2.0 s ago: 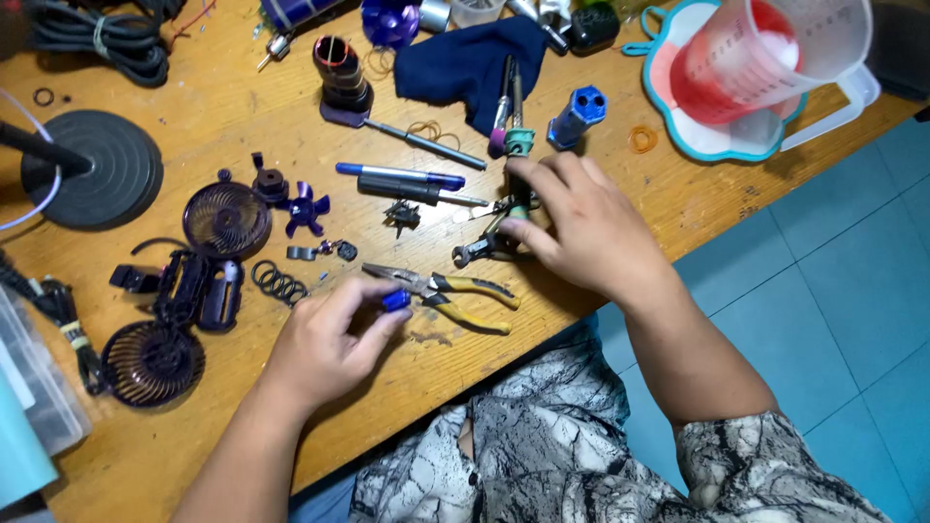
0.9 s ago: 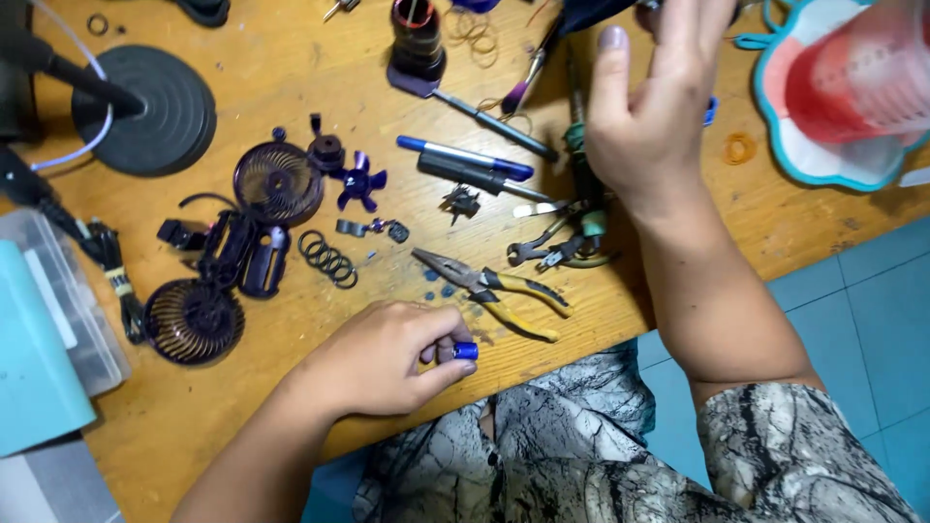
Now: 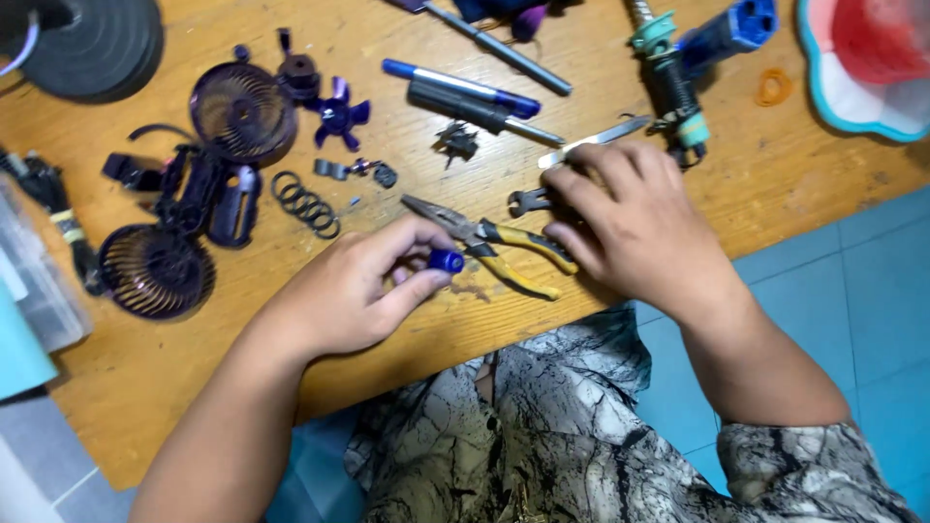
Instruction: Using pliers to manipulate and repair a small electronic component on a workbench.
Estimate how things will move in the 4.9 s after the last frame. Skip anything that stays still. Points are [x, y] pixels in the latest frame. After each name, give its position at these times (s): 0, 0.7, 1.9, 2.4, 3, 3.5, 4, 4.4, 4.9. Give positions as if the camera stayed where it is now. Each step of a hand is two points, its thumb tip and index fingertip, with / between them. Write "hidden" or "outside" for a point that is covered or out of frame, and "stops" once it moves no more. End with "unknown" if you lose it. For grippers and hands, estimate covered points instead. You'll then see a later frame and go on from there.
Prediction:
small blue motor component: [446, 261] [388, 246] [348, 208] [363, 213] [368, 209] stops
olive-handled cutting pliers: [535, 200] [563, 163] [433, 178] [425, 185] [429, 188] [430, 191] [427, 180] [434, 179] [435, 181]
left hand: [440, 280]/[448, 253] [384, 262]/[404, 242] [353, 223]/[364, 186] [368, 231]/[372, 188] [378, 225]/[380, 179] [376, 220]/[387, 189] [375, 217]/[382, 178] [376, 217]/[377, 166] [377, 220]/[381, 172]
right hand: [547, 231]/[553, 166] [560, 183]/[554, 149] [424, 204]/[468, 176] [411, 210]/[468, 188] [410, 209]/[483, 198] [415, 210]/[486, 205] [413, 205]/[450, 182] [422, 204]/[470, 193] [422, 207]/[465, 193]

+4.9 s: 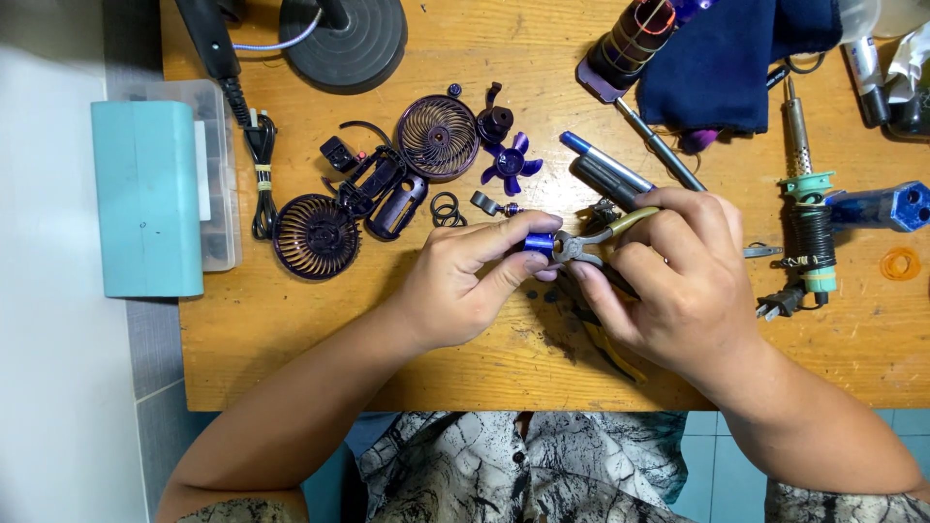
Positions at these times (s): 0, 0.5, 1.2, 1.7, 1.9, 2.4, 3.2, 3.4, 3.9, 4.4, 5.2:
right hand: [578, 261]/[620, 262] [581, 263]/[621, 262] [576, 257]/[617, 261] [575, 258]/[625, 266] [576, 259]/[623, 265] [577, 257]/[626, 268] [573, 262]/[630, 269] [575, 264]/[633, 274] [573, 268]/[631, 279] [577, 272]/[626, 279] [575, 262]/[630, 273]

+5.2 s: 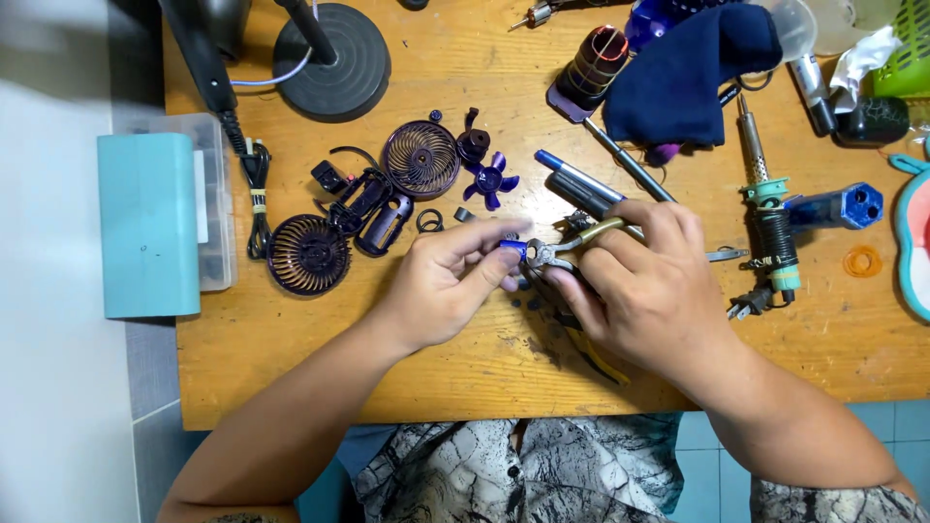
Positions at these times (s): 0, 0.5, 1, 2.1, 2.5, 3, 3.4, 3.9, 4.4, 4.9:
small blue motor component: [513, 250] [512, 248] [514, 247] [515, 250] [514, 251] [514, 251] [499, 230] [501, 238] [499, 241] [513, 245]
olive-handled cutting pliers: [564, 250] [565, 250] [564, 248] [564, 250] [562, 253] [563, 253] [584, 230] [583, 246] [579, 249] [574, 248]
left hand: [513, 259]/[528, 226] [512, 258]/[525, 234] [512, 257]/[526, 230] [514, 259]/[527, 232] [513, 260]/[527, 233] [511, 259]/[529, 235] [499, 246]/[509, 211] [485, 242]/[517, 221] [479, 236]/[521, 235] [514, 266]/[522, 225]
right hand: [551, 268]/[602, 276] [547, 264]/[602, 276] [550, 263]/[602, 273] [549, 267]/[599, 273] [549, 273]/[599, 274] [549, 271]/[600, 278] [569, 248]/[623, 265] [567, 266]/[615, 272] [563, 269]/[612, 277] [555, 270]/[607, 275]

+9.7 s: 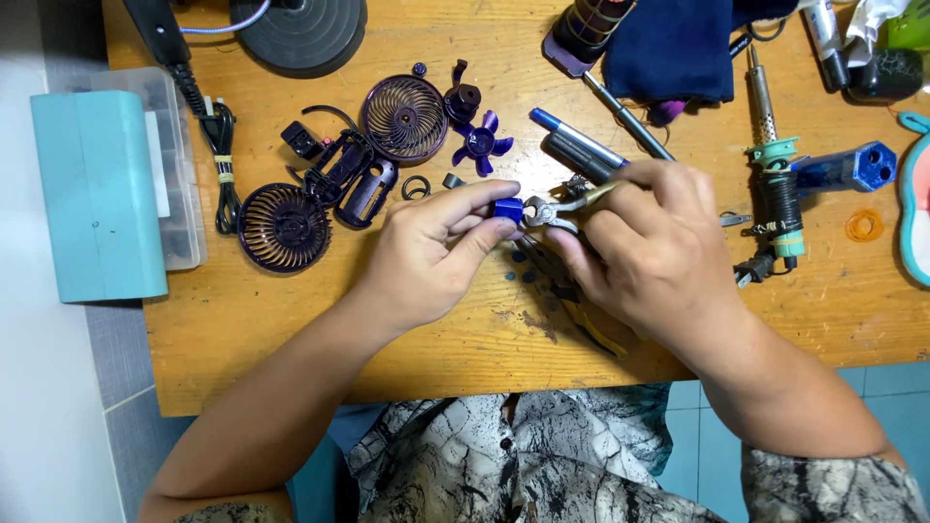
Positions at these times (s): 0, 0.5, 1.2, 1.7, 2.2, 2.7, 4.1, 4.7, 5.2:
left hand: [509, 229]/[515, 188] [487, 209]/[515, 202] [505, 223]/[514, 215] [509, 225]/[520, 217] [510, 224]/[524, 223] [510, 225]/[523, 222] [513, 233]/[522, 203] stops
right hand: [549, 225]/[608, 236] [560, 228]/[617, 236] [551, 234]/[590, 234] [545, 236]/[611, 252] [543, 239]/[611, 258] [543, 238]/[607, 253] [552, 241]/[619, 257] [554, 237]/[607, 249] [552, 246]/[608, 252]

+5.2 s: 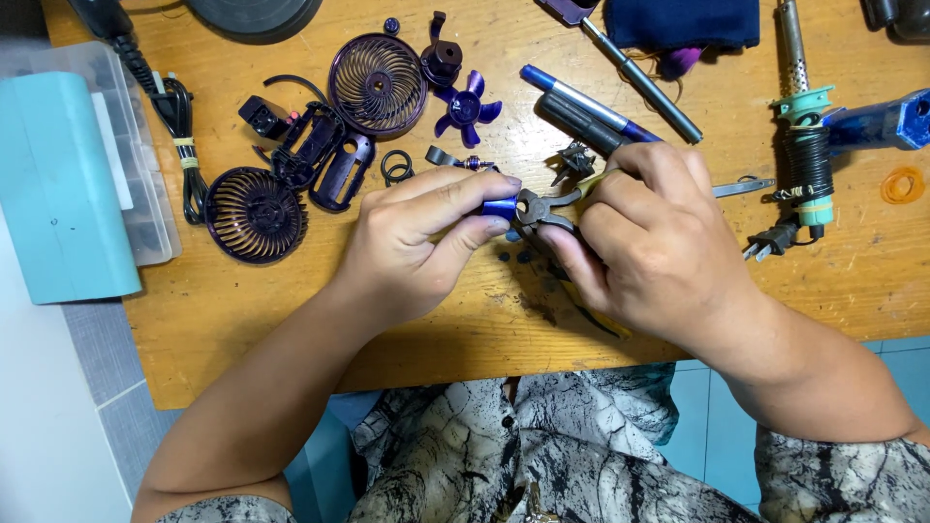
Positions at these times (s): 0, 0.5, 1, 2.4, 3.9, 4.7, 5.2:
small blue motor component: [498, 208] [495, 202] [486, 206] [448, 203] [455, 187] [474, 206] [458, 190]
olive-handled cutting pliers: [557, 206] [558, 200] [554, 204] [578, 190] [568, 182] [707, 63] [594, 200]
left hand: [497, 217]/[512, 187] [497, 217]/[504, 182] [470, 189]/[496, 197] [429, 190]/[473, 198] [448, 188]/[475, 182] [469, 219]/[516, 180] [448, 198]/[500, 145]
right hand: [544, 230]/[607, 235] [543, 219]/[611, 226] [536, 227]/[609, 237] [556, 214]/[624, 231] [551, 211]/[608, 218] [681, 85]/[727, 133] [580, 223]/[624, 225]

